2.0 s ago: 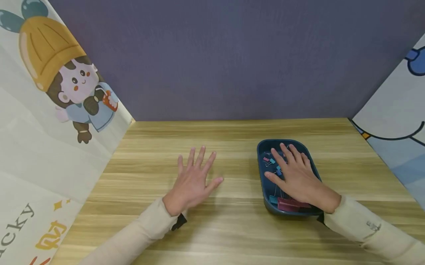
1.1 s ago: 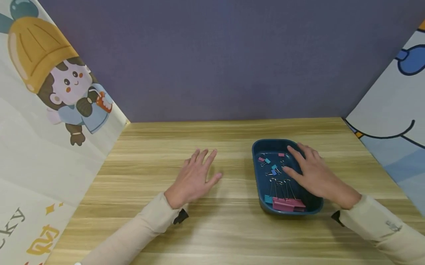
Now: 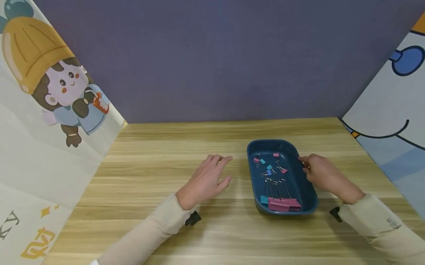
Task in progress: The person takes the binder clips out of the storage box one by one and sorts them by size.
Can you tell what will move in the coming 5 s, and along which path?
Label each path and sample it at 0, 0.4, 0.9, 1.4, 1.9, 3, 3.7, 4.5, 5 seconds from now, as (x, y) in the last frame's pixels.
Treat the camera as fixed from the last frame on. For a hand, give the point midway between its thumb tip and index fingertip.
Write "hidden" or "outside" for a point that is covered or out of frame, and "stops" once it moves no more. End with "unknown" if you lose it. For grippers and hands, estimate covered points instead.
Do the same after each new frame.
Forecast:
large pink binder clip: (278, 205) (278, 205) (278, 205) (275, 201) (275, 195) (228, 154) (223, 158) stops
left hand: (233, 168) (250, 176) (272, 196) (273, 204) (274, 197) (229, 158) (224, 159) (228, 154) (241, 153)

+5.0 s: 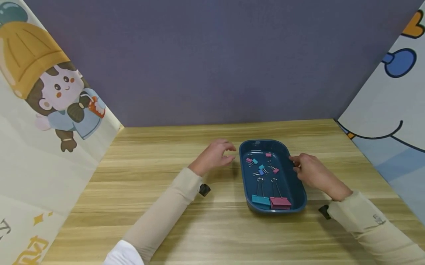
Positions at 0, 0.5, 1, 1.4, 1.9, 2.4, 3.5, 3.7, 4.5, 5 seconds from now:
large pink binder clip: (280, 202) (280, 202) (280, 202) (280, 202) (283, 202) (282, 198) (234, 163) (223, 160) (201, 160) (206, 160)
left hand: (238, 155) (254, 173) (266, 195) (274, 200) (282, 206) (279, 202) (234, 166) (223, 164) (199, 163) (205, 163)

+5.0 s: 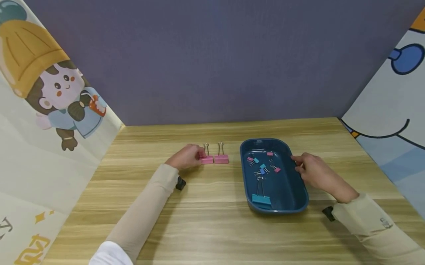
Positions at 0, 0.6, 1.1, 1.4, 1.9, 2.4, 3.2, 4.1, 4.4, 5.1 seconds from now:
large teal binder clip: (261, 199) (261, 199) (261, 199) (261, 199) (261, 199) (263, 199) (268, 188) (238, 155) (215, 151) (192, 158)
left hand: (205, 162) (211, 157) (227, 158) (239, 165) (262, 188) (261, 199) (267, 191) (237, 159) (214, 155) (191, 159)

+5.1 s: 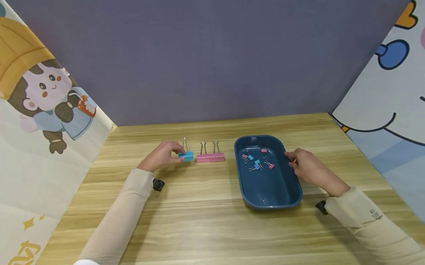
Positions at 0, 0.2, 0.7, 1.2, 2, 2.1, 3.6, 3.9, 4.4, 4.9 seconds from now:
left hand: (186, 158) (187, 160) (190, 160) (200, 153) (253, 157) (256, 158) (259, 169) stops

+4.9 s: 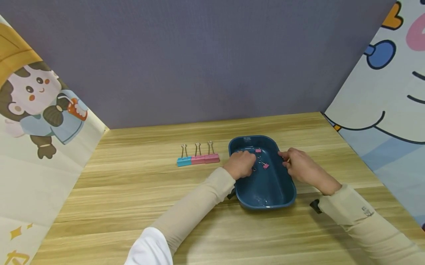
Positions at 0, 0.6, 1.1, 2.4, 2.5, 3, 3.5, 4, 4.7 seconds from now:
small blue binder clip: hidden (253, 164) (247, 157) (219, 173) stops
left hand: (252, 169) (259, 167) (251, 161) (222, 175) (222, 175) (227, 166) (241, 162) (262, 154) (272, 155)

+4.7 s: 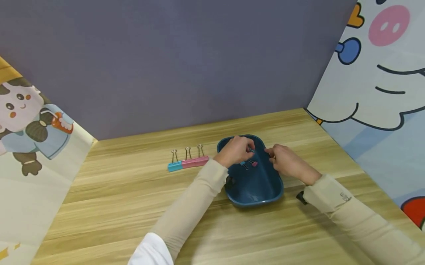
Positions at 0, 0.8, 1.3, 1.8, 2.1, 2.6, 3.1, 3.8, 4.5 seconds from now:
small teal binder clip: (242, 163) hidden hidden hidden hidden (240, 149) (231, 148) (206, 156) hidden
left hand: (257, 153) (249, 163) (247, 164) (247, 162) (250, 158) (245, 151) (236, 149) (212, 158) (196, 178)

